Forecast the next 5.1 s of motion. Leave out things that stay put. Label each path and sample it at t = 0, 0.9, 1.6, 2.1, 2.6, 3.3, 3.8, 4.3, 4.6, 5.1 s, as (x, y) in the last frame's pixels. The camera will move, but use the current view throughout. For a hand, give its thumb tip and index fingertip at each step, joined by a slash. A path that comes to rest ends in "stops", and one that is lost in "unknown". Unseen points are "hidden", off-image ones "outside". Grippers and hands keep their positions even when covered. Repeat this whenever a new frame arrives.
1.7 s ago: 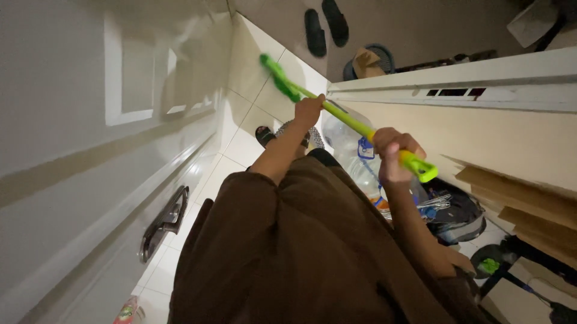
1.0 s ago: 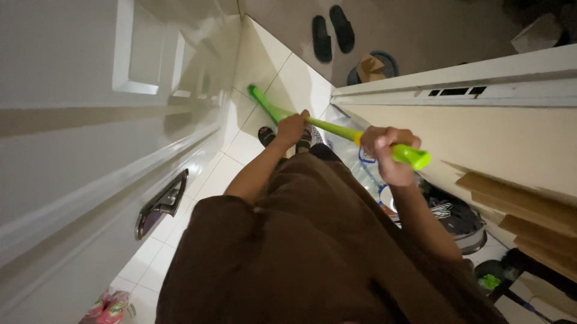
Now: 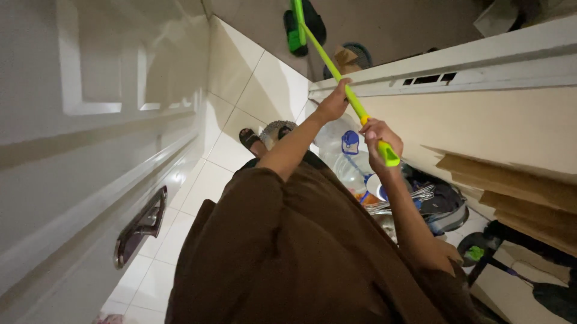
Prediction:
green broom with yellow grip: (341, 80) (320, 97) (315, 74) (277, 47) (332, 90) (385, 242) outside outside (296, 253) (274, 242)
white paneled door with metal handle: (108, 144) (108, 144) (108, 144) (108, 144) (108, 144) (137, 166) (167, 196) (336, 296) (336, 296) (328, 103)
black slipper: (296, 33) (314, 31) (314, 31) (314, 31) (314, 31) (314, 31) (314, 31) hidden hidden hidden
left hand: (349, 98)/(352, 77) (337, 99)/(331, 97) (333, 84)/(334, 81) (292, 57)/(293, 56) (324, 106)/(323, 85) (161, 198)/(161, 192) (241, 187)/(233, 189) (323, 241)/(333, 225) (311, 264)/(314, 253) (276, 238)/(275, 237)
right hand: (369, 129)/(369, 139) (351, 128)/(350, 140) (356, 131)/(359, 139) (317, 101)/(319, 111) (438, 167)/(432, 158) outside/(524, 317) outside outside outside (345, 100)/(350, 95)

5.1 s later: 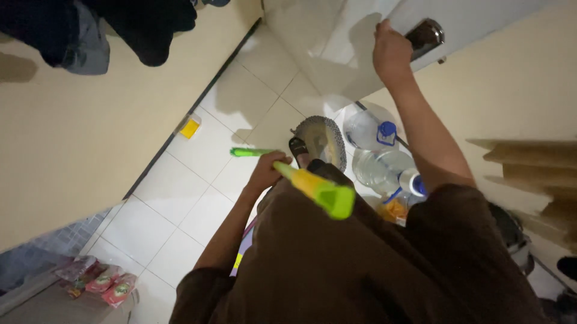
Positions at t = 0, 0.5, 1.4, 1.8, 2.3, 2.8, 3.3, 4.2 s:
green broom with yellow grip: (285, 169) (280, 160) (279, 161) (286, 167) (282, 162) (264, 174) (236, 224) (216, 185)
white paneled door with metal handle: (361, 40) (378, 26) (383, 12) (358, 2) stops
left hand: (287, 165)/(287, 165) (290, 144)/(281, 148) (287, 150)/(285, 149) (286, 152)/(283, 153) (279, 159)/(281, 155) (280, 165)/(272, 160) (258, 204)/(256, 201) (240, 177)/(237, 172)
right hand: (377, 36)/(383, 32) (410, 33)/(415, 27) outside outside (305, 192)/(299, 177) (265, 202)/(277, 195) (236, 281)/(243, 268) (200, 240)/(210, 225)

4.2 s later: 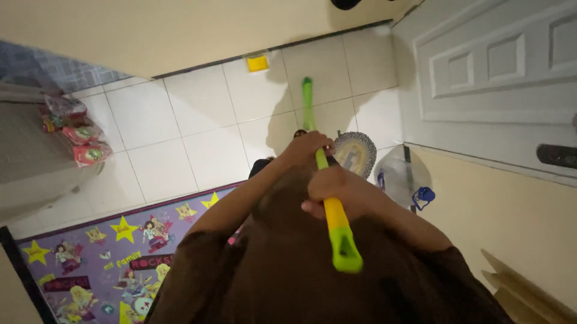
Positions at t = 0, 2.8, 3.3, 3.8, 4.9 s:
green broom with yellow grip: (321, 158) outside outside outside (76, 238)
right hand: (306, 206)/(325, 200) outside/(10, 302) outside outside outside

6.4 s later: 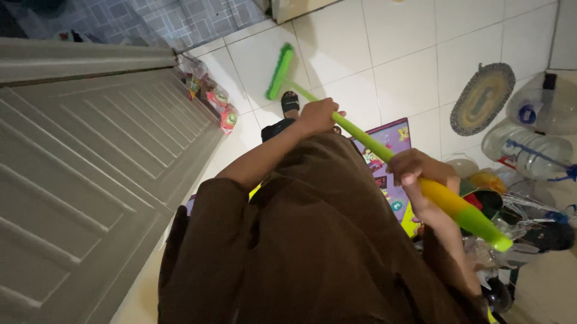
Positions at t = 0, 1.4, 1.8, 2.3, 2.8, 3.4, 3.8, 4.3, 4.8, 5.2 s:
green broom with yellow grip: (356, 133) (378, 116) (447, 137) (444, 137) (524, 146) (564, 113) outside outside outside outside
left hand: (345, 114)/(334, 116) (358, 98)/(351, 97) (423, 117)/(415, 113) (413, 117)/(406, 114) (483, 124)/(473, 120) (509, 99)/(499, 98) (539, 94)/(526, 90) (561, 87)/(561, 86) outside outside
right hand: (401, 170)/(409, 181) (435, 150)/(427, 162) (518, 188)/(503, 198) (513, 177)/(507, 181) outside outside outside outside outside outside

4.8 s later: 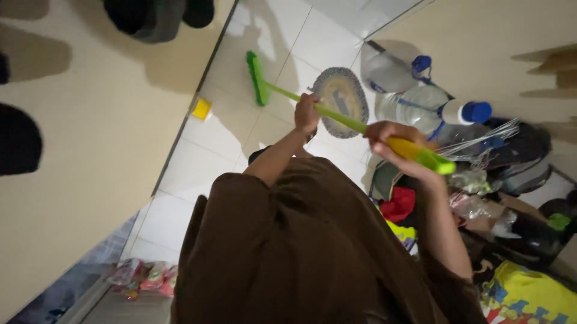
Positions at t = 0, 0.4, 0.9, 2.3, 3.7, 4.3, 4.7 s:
green broom with yellow grip: (337, 117) (378, 90) (378, 99) (404, 76) (389, 221) (365, 258) (377, 281)
left hand: (322, 104)/(318, 102) (368, 74)/(364, 73) (359, 84)/(355, 83) (371, 87)/(367, 85) (422, 259)/(423, 253) (349, 321)/(361, 320) outside
right hand: (370, 148)/(379, 149) (401, 127)/(400, 123) (430, 127)/(424, 127) (454, 80)/(467, 81) (365, 216)/(367, 211) (353, 224)/(357, 222) (359, 251)/(361, 248)

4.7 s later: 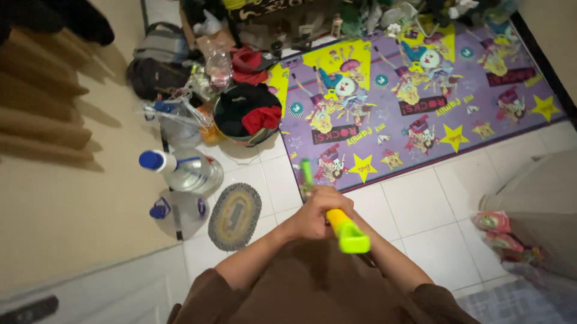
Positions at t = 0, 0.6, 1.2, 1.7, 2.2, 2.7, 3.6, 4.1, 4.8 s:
green broom with yellow grip: (321, 200) (408, 178) (433, 167) (456, 152) (485, 144) (493, 147) (519, 147) (550, 135) (566, 115)
left hand: (352, 232)/(348, 219) (447, 222)/(426, 210) (506, 193)/(497, 183) (506, 181)/(477, 168) (575, 180)/(552, 163) outside outside outside outside
right hand: (317, 198)/(314, 193) (390, 176)/(390, 179) (398, 165)/(400, 158) (426, 151)/(430, 156) (454, 164)/(447, 153) (430, 165)/(433, 164) (453, 157)/(452, 158) (471, 158)/(472, 159) (510, 131)/(507, 128)

